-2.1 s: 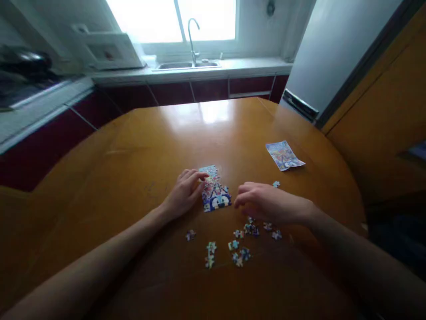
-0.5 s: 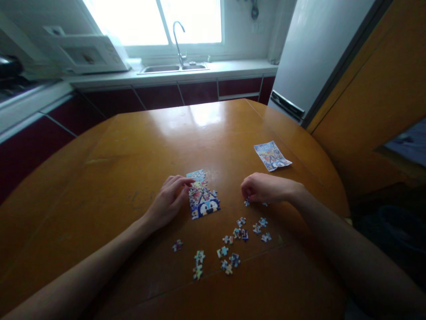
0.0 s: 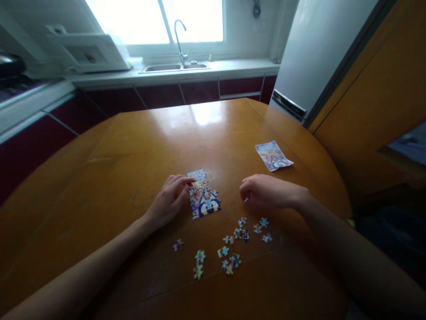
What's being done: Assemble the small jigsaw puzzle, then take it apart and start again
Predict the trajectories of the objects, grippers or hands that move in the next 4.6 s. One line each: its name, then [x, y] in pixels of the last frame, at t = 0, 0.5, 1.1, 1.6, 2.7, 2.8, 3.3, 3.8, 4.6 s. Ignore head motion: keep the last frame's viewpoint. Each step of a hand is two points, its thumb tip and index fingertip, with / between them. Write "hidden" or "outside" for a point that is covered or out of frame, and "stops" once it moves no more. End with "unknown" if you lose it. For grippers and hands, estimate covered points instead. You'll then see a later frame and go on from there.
pink and blue puzzle piece: [258, 228] [258, 228] [258, 228] [258, 228] [258, 228] [258, 228] [257, 229] [257, 233] [209, 187]
left hand: [188, 187]/[194, 184] [189, 188]/[195, 184] [189, 187]/[194, 183] [189, 187]/[194, 183] [189, 187]/[194, 182] [190, 187]/[194, 182] [190, 187]/[195, 184] [190, 188]/[195, 184] [200, 206]/[211, 198]
right hand: [250, 200]/[246, 204] [240, 209]/[239, 213] [249, 217]/[249, 218] [249, 185]/[249, 188] [250, 191]/[250, 193] [252, 192]/[250, 196] [263, 230]/[263, 236] [263, 232]/[259, 236] [212, 187]/[211, 188]

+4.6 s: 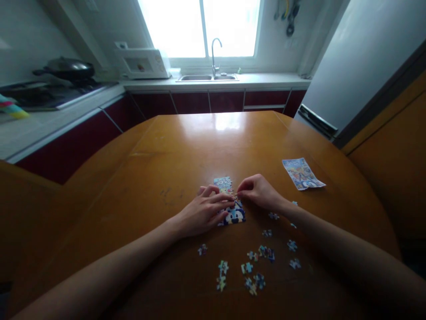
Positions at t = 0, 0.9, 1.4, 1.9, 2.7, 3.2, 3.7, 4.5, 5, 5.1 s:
left hand: [227, 213]/[237, 206] [227, 212]/[236, 206] [228, 212]/[236, 206] [228, 213]/[236, 206] [229, 216]/[236, 207] [228, 214]/[237, 203] [227, 213]/[237, 203] [227, 213]/[238, 201] [225, 209]/[234, 200] [223, 206]/[233, 197]
right hand: [238, 195]/[237, 196] [236, 197]/[236, 197] [236, 198]/[235, 197] [236, 197]/[236, 196] [245, 195]/[237, 200] [244, 195]/[237, 201] [249, 186]/[240, 192] [243, 193]/[237, 200] stops

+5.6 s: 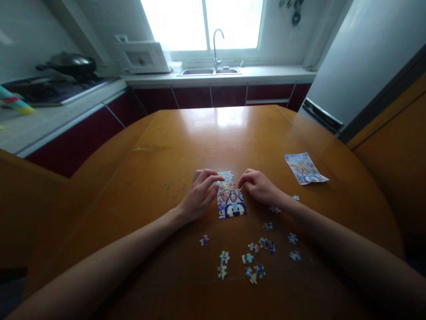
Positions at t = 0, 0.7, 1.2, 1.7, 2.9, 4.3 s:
orange and blue puzzle piece: [252, 276] [252, 276] [252, 276] [252, 276] [252, 276] [242, 280]
dark blue puzzle piece: [260, 271] [260, 271] [260, 271] [260, 271] [260, 271] [248, 291]
right hand: [247, 184]/[239, 190] [251, 179]/[243, 183] [245, 183]/[239, 185] [261, 187]/[255, 188] [257, 229]/[253, 234] [248, 286]/[257, 278]

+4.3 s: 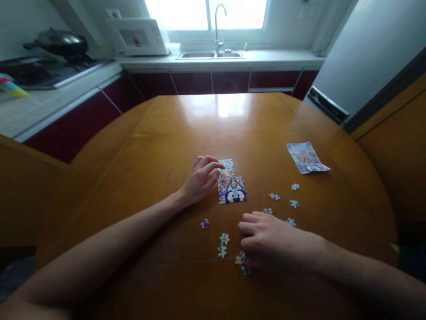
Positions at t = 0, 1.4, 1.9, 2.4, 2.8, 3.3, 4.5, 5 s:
orange and blue puzzle piece: [240, 259] [240, 172] [237, 174] [236, 175] [237, 174] [238, 176] stops
left hand: [219, 171]/[224, 170] [227, 183]/[234, 179] [226, 183]/[236, 179] stops
right hand: [246, 264]/[255, 257] [245, 170]/[244, 172] [240, 173]/[238, 176] [241, 173]/[238, 176] [242, 167]/[239, 170] [247, 173]/[239, 179] [246, 173]/[240, 179] [224, 251]/[228, 248]

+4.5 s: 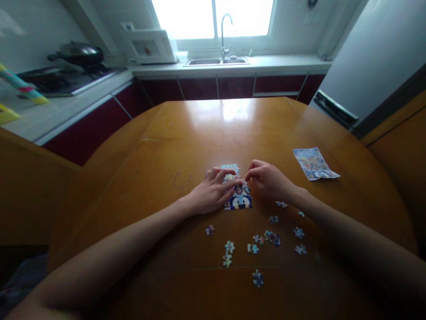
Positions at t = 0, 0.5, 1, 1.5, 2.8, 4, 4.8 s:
yellow-green puzzle piece: [228, 260] [227, 263] [226, 264] hidden [243, 174] [241, 176] [242, 179]
right hand: [252, 179]/[246, 186] [230, 259]/[234, 257] [228, 264]/[230, 260] [229, 268]/[230, 265] [245, 173]/[242, 176] [243, 176]/[243, 179] [252, 174]/[243, 181]

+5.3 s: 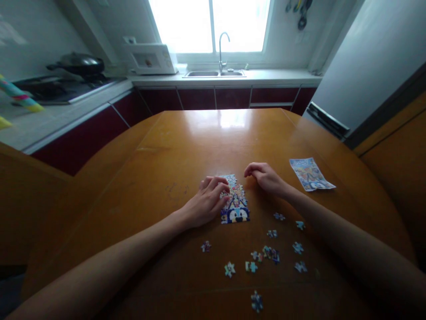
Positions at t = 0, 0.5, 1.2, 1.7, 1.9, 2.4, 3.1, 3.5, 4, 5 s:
pale blue multicolored puzzle piece: [279, 216] [279, 216] [279, 216] [278, 215] [278, 215] [259, 187] [237, 181] stops
left hand: [228, 197]/[229, 195] [226, 194]/[228, 191] [221, 189]/[226, 186] [221, 189]/[226, 187] [222, 190]/[226, 187] [229, 199]/[236, 190] stops
right hand: [252, 174]/[246, 179] [260, 171]/[255, 170] [286, 200]/[281, 198] [283, 216]/[279, 219] [283, 215]/[282, 220] [261, 188]/[262, 189] [240, 181]/[238, 182] [240, 182]/[239, 182] [240, 181]/[239, 183] [245, 180]/[237, 186]

